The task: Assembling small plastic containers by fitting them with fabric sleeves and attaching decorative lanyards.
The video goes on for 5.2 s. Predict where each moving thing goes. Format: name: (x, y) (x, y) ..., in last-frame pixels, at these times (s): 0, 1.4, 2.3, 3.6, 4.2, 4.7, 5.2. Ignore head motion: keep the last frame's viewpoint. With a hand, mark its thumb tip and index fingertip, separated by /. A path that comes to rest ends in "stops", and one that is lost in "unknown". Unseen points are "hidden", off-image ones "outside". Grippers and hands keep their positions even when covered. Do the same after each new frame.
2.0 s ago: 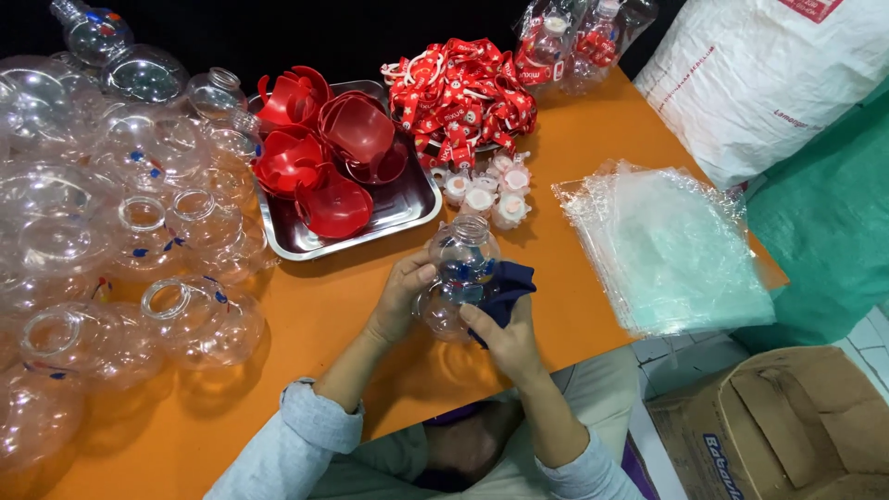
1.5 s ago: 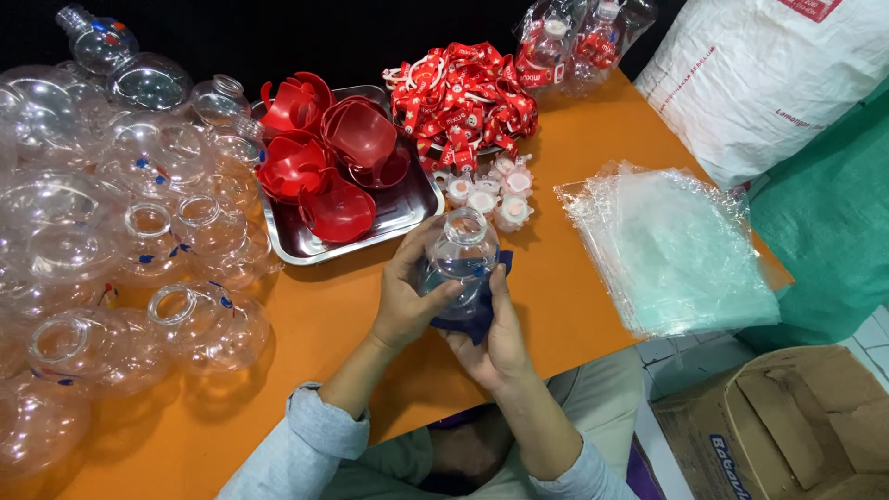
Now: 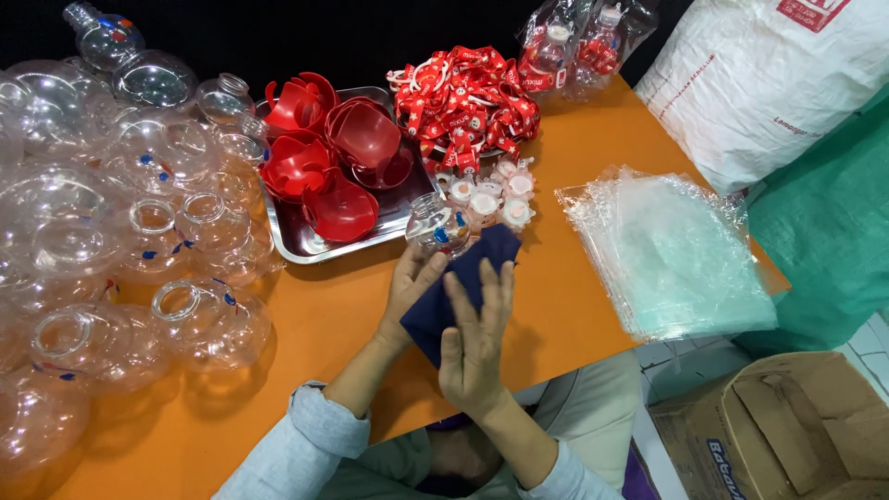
clear snowman-shaped plastic bottle: (450, 247) (473, 281) (465, 270) (434, 252) (452, 284) (466, 289) (480, 290)
navy blue cloth: (456, 292) (517, 287) (500, 275) (478, 278) (508, 288) (505, 308) (520, 306)
left hand: (441, 257)/(445, 234) (482, 289)/(473, 241) (491, 282)/(455, 230) (387, 225)/(435, 223) (442, 245)/(459, 232) (479, 292)/(474, 235) (503, 340)/(480, 238)
right hand: (452, 331)/(451, 279) (502, 266)/(495, 275) (471, 295)/(491, 246) (430, 319)/(489, 259) (485, 309)/(490, 265) (479, 326)/(487, 300) (523, 293)/(491, 273)

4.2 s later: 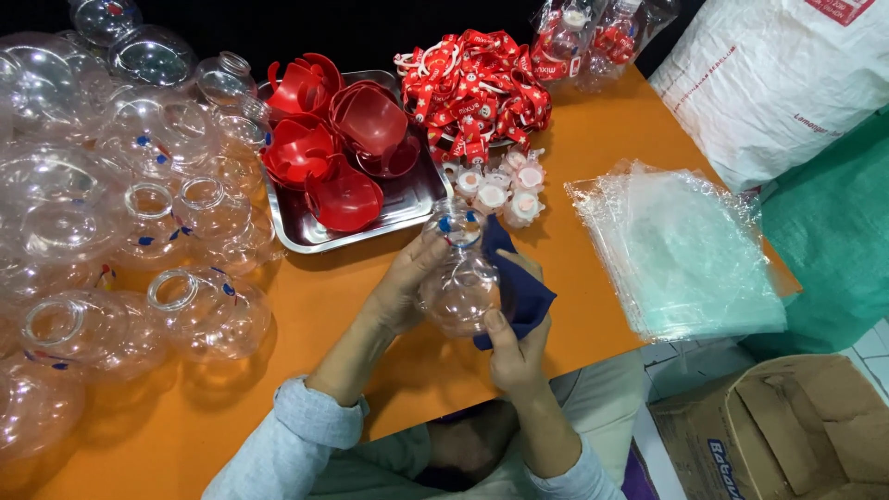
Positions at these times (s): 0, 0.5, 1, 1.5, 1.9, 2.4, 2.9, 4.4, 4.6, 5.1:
clear snowman-shaped plastic bottle: (458, 278) (471, 284) (486, 286) (496, 303) (484, 285) (469, 275) (491, 306) (465, 274) (480, 288) (495, 315)
navy blue cloth: (517, 285) (512, 305) (527, 302) (525, 273) (520, 281) (501, 302) (531, 298) (488, 315) (498, 324) (531, 320)
left hand: (449, 237)/(466, 224) (486, 287)/(481, 228) (510, 337)/(489, 231) (506, 346)/(480, 210) (502, 320)/(464, 205) (493, 289)/(469, 231) (505, 312)/(497, 245) (491, 292)/(456, 232) (504, 312)/(478, 241) (499, 316)/(499, 259)
right hand: (493, 306)/(499, 260) (486, 323)/(494, 295) (531, 289)/(498, 267) (560, 255)/(492, 241) (538, 292)/(517, 245) (482, 338)/(499, 286) (548, 278)/(497, 268) (478, 365)/(495, 296) (511, 321)/(495, 303) (530, 265)/(501, 268)

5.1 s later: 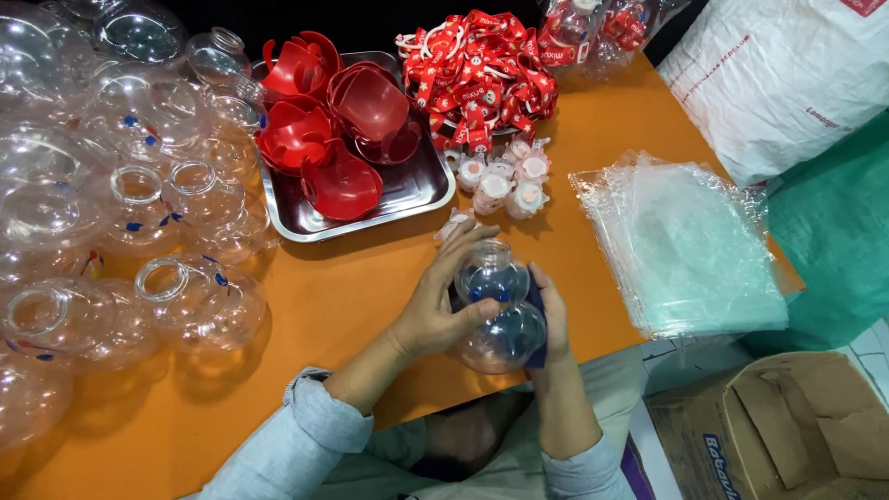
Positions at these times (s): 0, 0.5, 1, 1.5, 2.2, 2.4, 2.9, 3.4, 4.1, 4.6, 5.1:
clear snowman-shaped plastic bottle: (496, 308) (477, 263) (478, 269) (460, 258) (426, 274) (427, 278) stops
navy blue cloth: (532, 314) (490, 317) (510, 286) (497, 278) (475, 276) (479, 270) (480, 267) (485, 269) (510, 197) (475, 139) (471, 131)
red curved plastic sleeve: (343, 186) (343, 186) (343, 186) (343, 186) (343, 186) (343, 186) (343, 186) (353, 188) (404, 164) (438, 143) (435, 138)
left hand: (501, 311)/(502, 252) (508, 294)/(451, 218) (500, 318)/(482, 228) (478, 296)/(470, 214) (449, 314)/(429, 219) (445, 326)/(418, 223) (328, 206)/(291, 187) (327, 181)/(322, 193) (363, 127)/(364, 157) (415, 123)/(391, 119) (441, 146)/(445, 140)
right hand: (532, 259)/(503, 261) (530, 294)/(494, 291) (532, 265)/(495, 258) (517, 247)/(485, 229) (493, 249)/(484, 303) (498, 243)/(489, 297) (507, 240)/(493, 293) (513, 242)/(501, 296) (541, 177)/(481, 169) (495, 103)/(460, 143) (484, 117)/(463, 99)

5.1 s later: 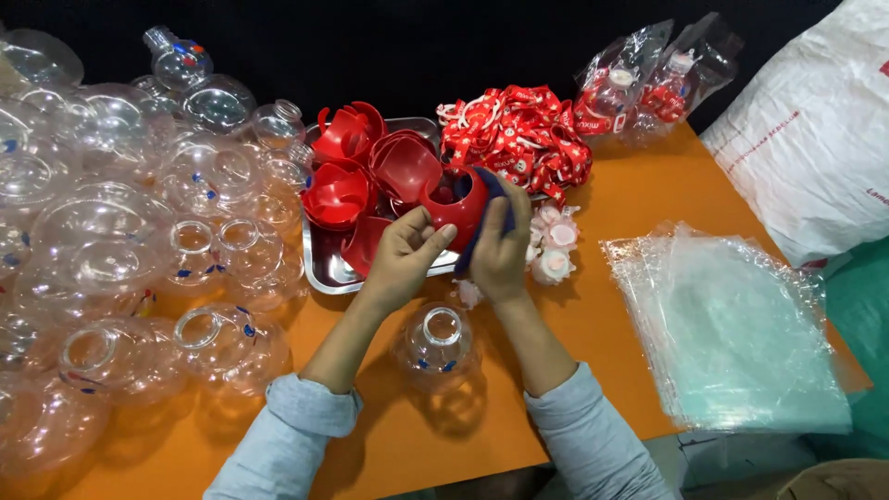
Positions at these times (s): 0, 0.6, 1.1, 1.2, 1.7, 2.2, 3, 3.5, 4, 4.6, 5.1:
navy blue cloth: (489, 211) (484, 192) (480, 205) (482, 208) (499, 209) (454, 247) (437, 257) (434, 234) (459, 238) (463, 243) (485, 217)
red curved plastic sleeve: (456, 212) (456, 227) (450, 227) (450, 228) (461, 229) (437, 231) (429, 246) (424, 242) (427, 250) (434, 246) (428, 224)
left hand: (460, 222)/(465, 215) (444, 218)/(463, 231) (441, 214)/(461, 226) (441, 216)/(462, 225) (435, 216)/(452, 214) (419, 203)/(428, 196) (417, 204)/(440, 216) (407, 198)/(434, 209) (412, 197)/(446, 214) (420, 211)/(440, 223) (402, 217)/(415, 187)
right hand: (501, 200)/(484, 180) (496, 209)/(470, 182) (481, 223)/(456, 193) (480, 226)/(454, 203) (511, 205)/(487, 209) (450, 211)/(431, 240) (417, 248)/(414, 233) (420, 253)/(416, 243) (447, 220)/(457, 215) (456, 220)/(473, 217) (509, 192)/(511, 190)

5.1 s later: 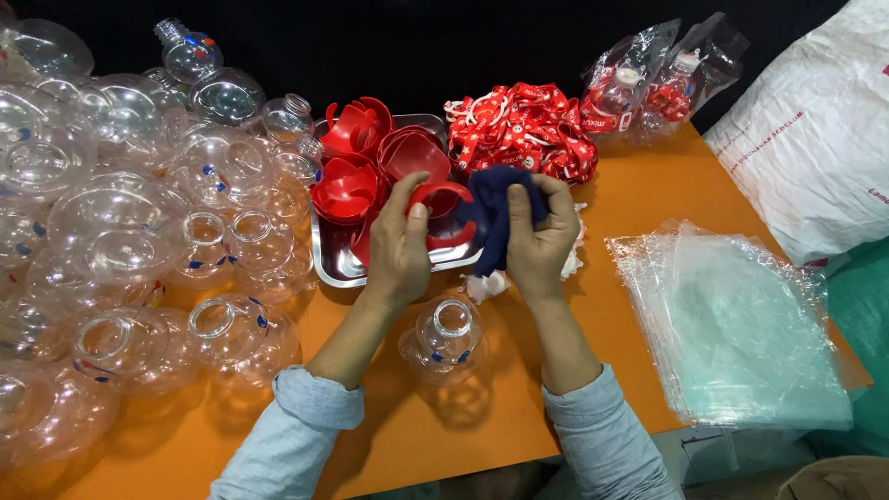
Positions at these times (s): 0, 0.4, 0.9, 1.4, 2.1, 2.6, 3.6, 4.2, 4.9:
navy blue cloth: (497, 208) (473, 260) (496, 236) (450, 251) (462, 240) (429, 226) (432, 254) stops
red curved plastic sleeve: (442, 214) (438, 231) (446, 225) (427, 212) (434, 226) (418, 224) (439, 226) (448, 235) (432, 223)
left hand: (416, 207)/(428, 178) (453, 244)/(446, 186) (449, 236)/(443, 180) (420, 201)/(418, 189) (419, 183)/(452, 198) (396, 174)/(445, 190) (431, 196)/(457, 230) (446, 203)/(460, 232) (417, 194)/(449, 224)
right hand: (521, 183)/(523, 182) (462, 213)/(463, 251) (522, 182)/(506, 224) (436, 240)/(438, 230) (472, 208)/(486, 208) (449, 247)/(428, 236) (424, 243)/(423, 239) (424, 237)/(429, 229) (417, 250)/(417, 244)

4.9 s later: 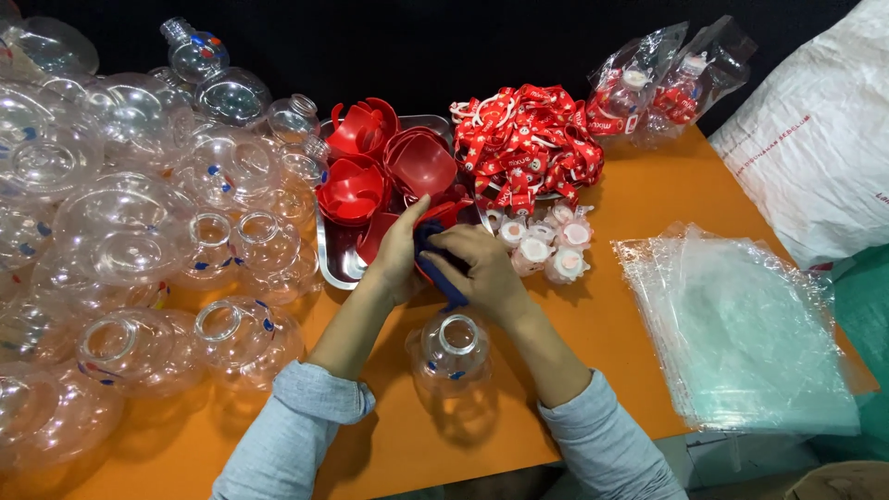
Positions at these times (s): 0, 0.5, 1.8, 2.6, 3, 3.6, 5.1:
navy blue cloth: (438, 261) (444, 236) (422, 198) (440, 187) (442, 192) (484, 183) (483, 207)
red curved plastic sleeve: (439, 225) (426, 230) (415, 204) (416, 198) (423, 207) (474, 214) (476, 259)
left hand: (425, 195)/(456, 225) (414, 191)/(456, 206) (372, 172)/(447, 177) (371, 164)/(440, 176) (418, 173)/(467, 185) (492, 254)/(506, 204) (456, 273)/(492, 254)
right hand: (424, 252)/(425, 245) (432, 256)/(435, 253) (424, 250)/(406, 214) (443, 242)/(430, 201) (450, 254)/(431, 208) (502, 218)/(480, 180) (505, 217)/(478, 214)

